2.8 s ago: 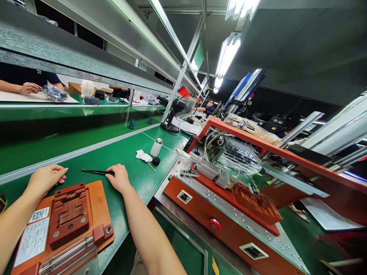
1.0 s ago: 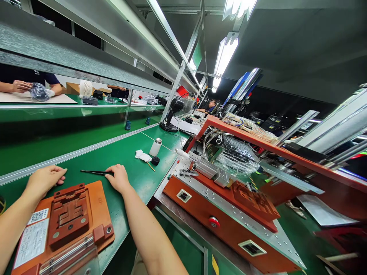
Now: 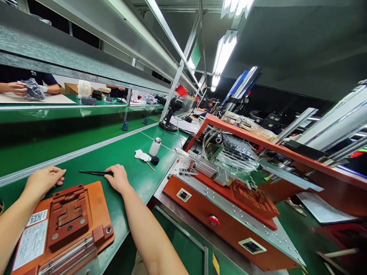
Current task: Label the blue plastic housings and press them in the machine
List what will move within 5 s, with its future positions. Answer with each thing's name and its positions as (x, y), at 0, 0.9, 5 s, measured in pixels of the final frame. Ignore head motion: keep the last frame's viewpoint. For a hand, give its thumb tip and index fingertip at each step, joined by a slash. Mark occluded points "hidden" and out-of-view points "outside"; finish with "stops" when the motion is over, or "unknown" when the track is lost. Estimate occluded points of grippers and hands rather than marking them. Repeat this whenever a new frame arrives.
black tweezers: (96, 173) (96, 173) (127, 160)
right hand: (104, 175)/(105, 172) (104, 175)/(105, 172) (135, 164)/(133, 162)

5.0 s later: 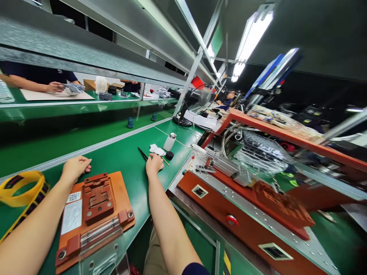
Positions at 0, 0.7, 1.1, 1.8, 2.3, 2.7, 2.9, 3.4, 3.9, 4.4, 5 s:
black tweezers: (143, 154) (145, 160) (145, 160) (145, 160) (145, 160) (145, 160) (145, 160) (145, 160) (143, 158) (136, 155) (105, 161)
blue plastic housing: (130, 122) (130, 122) (127, 122) (109, 131) (86, 176) (87, 183) (95, 193) (96, 198) stops
clear hinged jig cover: (103, 258) (103, 258) (103, 258) (103, 258) (103, 258) (103, 258) (103, 258) (110, 265) (101, 216) (104, 216) (104, 216)
yellow label roll strip: (23, 189) (23, 189) (23, 189) (23, 189) (23, 189) (23, 189) (23, 189) (23, 189) (23, 189) (24, 197) (1, 210)
right hand: (150, 158)/(148, 156) (131, 130)/(132, 127) (126, 124)/(127, 118) (111, 129)/(111, 123) (95, 165)/(86, 156) (88, 204)/(79, 168) (96, 210)/(86, 178) (117, 181)/(111, 170) (146, 162)/(148, 161) (135, 160)/(135, 160) (98, 167)/(98, 165)

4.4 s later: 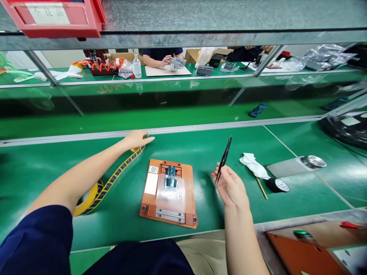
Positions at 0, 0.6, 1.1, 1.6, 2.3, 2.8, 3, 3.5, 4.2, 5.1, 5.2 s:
black tweezers: (224, 160) (191, 157) (161, 148) (166, 148) (198, 156) (204, 171) (204, 171) (205, 172) (203, 171) (210, 173) (206, 177)
clear hinged jig cover: (171, 194) (171, 194) (171, 194) (171, 194) (171, 194) (171, 194) (171, 194) (171, 194) (171, 194) (175, 225) (172, 252)
yellow label roll strip: (136, 147) (130, 155) (132, 165) (135, 168) (118, 153) stops
left hand: (155, 138)/(148, 140) (135, 154)/(133, 146) (135, 164)/(134, 159) (137, 166)/(133, 168) (139, 150)/(130, 145) (165, 226)/(172, 209) (167, 224)/(174, 206) (165, 221)/(174, 206) (169, 219)/(174, 199) (170, 225)/(173, 229) (162, 246)/(168, 260)
right hand: (221, 166)/(218, 164) (184, 160)/(183, 155) (153, 152)/(155, 149) (154, 154)/(157, 151) (180, 162)/(183, 161) (188, 175)/(189, 174) (188, 175)/(189, 175) (188, 176)/(189, 175) (187, 175)/(189, 174) (211, 183)/(209, 177) (210, 187)/(210, 179)

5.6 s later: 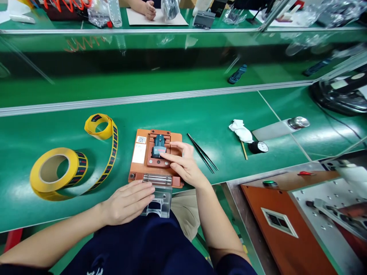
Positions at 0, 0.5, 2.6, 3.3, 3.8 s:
blue plastic housing: (159, 146) (159, 146) (171, 143) (197, 140) (224, 176)
clear hinged jig cover: (157, 203) (158, 201) (155, 196) stops
left hand: (140, 204)/(154, 198) (146, 200)/(157, 194) (184, 132)/(177, 135) (208, 152)/(204, 132) (274, 223)/(253, 184)
right hand: (172, 162)/(162, 155) (166, 157)/(157, 152) (182, 149)/(172, 147) (193, 157)/(215, 139) (228, 207)/(262, 196)

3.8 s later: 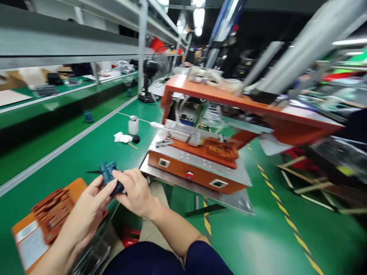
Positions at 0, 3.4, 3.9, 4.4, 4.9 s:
blue plastic housing: (88, 116) (80, 130) (59, 183) (59, 206) (71, 193)
left hand: (118, 179)/(117, 168) (84, 210)/(86, 201) (26, 221)/(30, 209) (36, 206)/(46, 196) (14, 263)/(25, 249)
right hand: (114, 192)/(112, 173) (77, 126)/(76, 125) (52, 178)/(52, 174) (50, 231)/(33, 195) (65, 208)/(53, 187)

